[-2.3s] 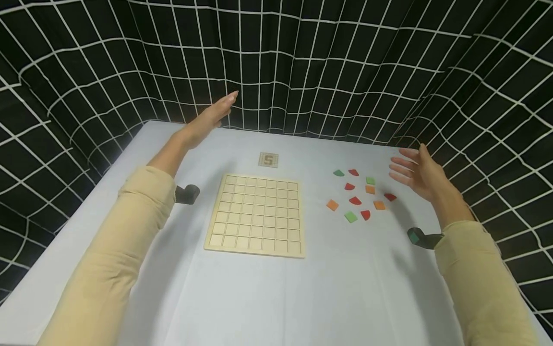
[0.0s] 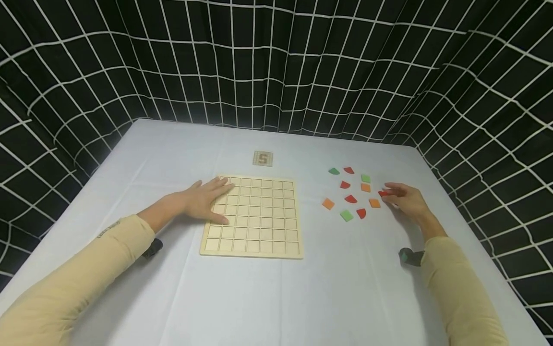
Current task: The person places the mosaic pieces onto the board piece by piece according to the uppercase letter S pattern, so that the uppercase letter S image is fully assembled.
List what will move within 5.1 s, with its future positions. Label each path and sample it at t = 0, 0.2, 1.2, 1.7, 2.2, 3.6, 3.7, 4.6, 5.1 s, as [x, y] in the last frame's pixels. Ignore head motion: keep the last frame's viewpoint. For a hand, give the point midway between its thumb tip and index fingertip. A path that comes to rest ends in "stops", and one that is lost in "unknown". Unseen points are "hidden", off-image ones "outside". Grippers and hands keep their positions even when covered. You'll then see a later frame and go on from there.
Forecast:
red quarter-circle tile: [384, 194] [385, 194] [383, 186] [366, 180] [336, 179] [276, 187] [275, 187] [272, 191] [272, 192]
right hand: [390, 191] [390, 192] [387, 183] [371, 178] [340, 177] [280, 187] [278, 187] [276, 188] [278, 179]

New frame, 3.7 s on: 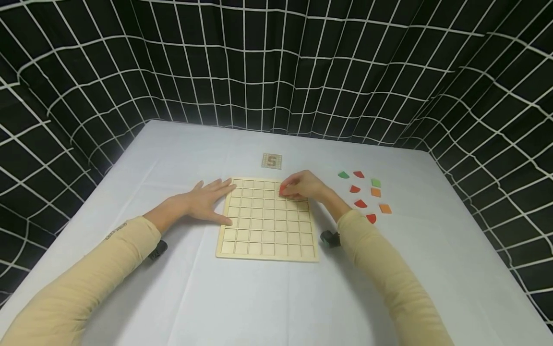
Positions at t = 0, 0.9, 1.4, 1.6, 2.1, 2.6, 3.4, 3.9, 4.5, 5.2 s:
orange square tile: [337, 208] [337, 208] [337, 208] [337, 208] [337, 208] [337, 208] [336, 208] [337, 206] [337, 202] [322, 194]
right hand: [287, 190] [284, 191] [286, 182] [294, 175] [324, 169] [342, 178] [340, 205] [339, 205] [340, 200] [325, 191]

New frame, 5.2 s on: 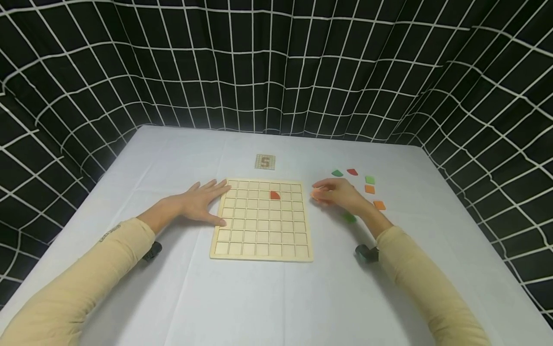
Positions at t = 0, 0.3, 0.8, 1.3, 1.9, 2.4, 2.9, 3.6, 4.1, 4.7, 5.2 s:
orange square tile: [316, 193] [307, 190] [293, 186] [278, 185] [267, 188] [265, 192] stops
right hand: [318, 190] [310, 188] [296, 182] [280, 181] [269, 186] [270, 186] [269, 186] [268, 186] [277, 175] [304, 164] [330, 168]

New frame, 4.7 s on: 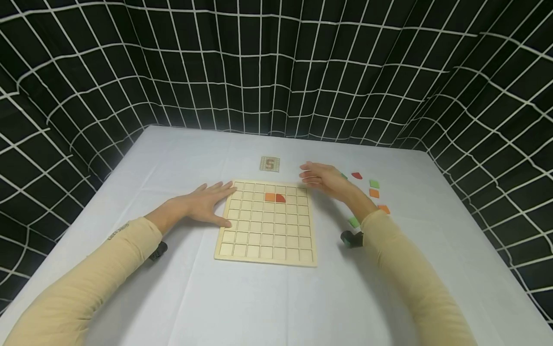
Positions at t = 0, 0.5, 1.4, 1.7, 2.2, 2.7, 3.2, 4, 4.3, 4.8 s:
red quarter-circle tile: [359, 205] [359, 205] [359, 205] [359, 205] [358, 205] [358, 204] [360, 203] [341, 193] [326, 189] [305, 185]
right hand: [309, 166] [334, 171] [361, 183] [365, 184] [363, 196] [363, 201] [362, 203] [341, 190] [325, 186] [305, 188]

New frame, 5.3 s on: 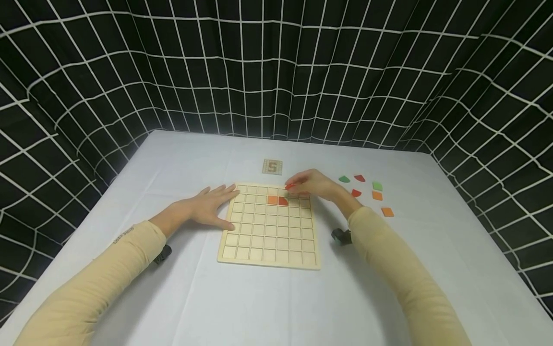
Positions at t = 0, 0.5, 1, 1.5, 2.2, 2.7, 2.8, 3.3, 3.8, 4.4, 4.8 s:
red quarter-circle tile: [290, 185] [277, 187] [264, 191] [261, 195] [262, 197] stops
right hand: [292, 189] [280, 188] [267, 192] [263, 194] [263, 193] [263, 192] [263, 192] [259, 193] [267, 179] [304, 165] [327, 167]

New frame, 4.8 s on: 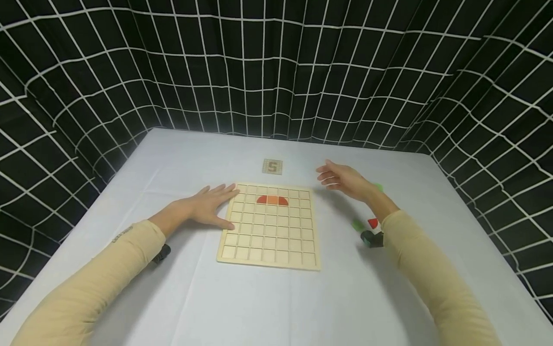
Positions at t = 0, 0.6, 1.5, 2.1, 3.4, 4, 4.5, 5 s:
light green square tile: [357, 225] [357, 225] [357, 225] [359, 228] [361, 228] [358, 221] [338, 217] [316, 211]
right hand: [327, 167] [348, 181] [359, 204] [362, 215] [363, 229] [360, 221] [341, 217] [319, 212]

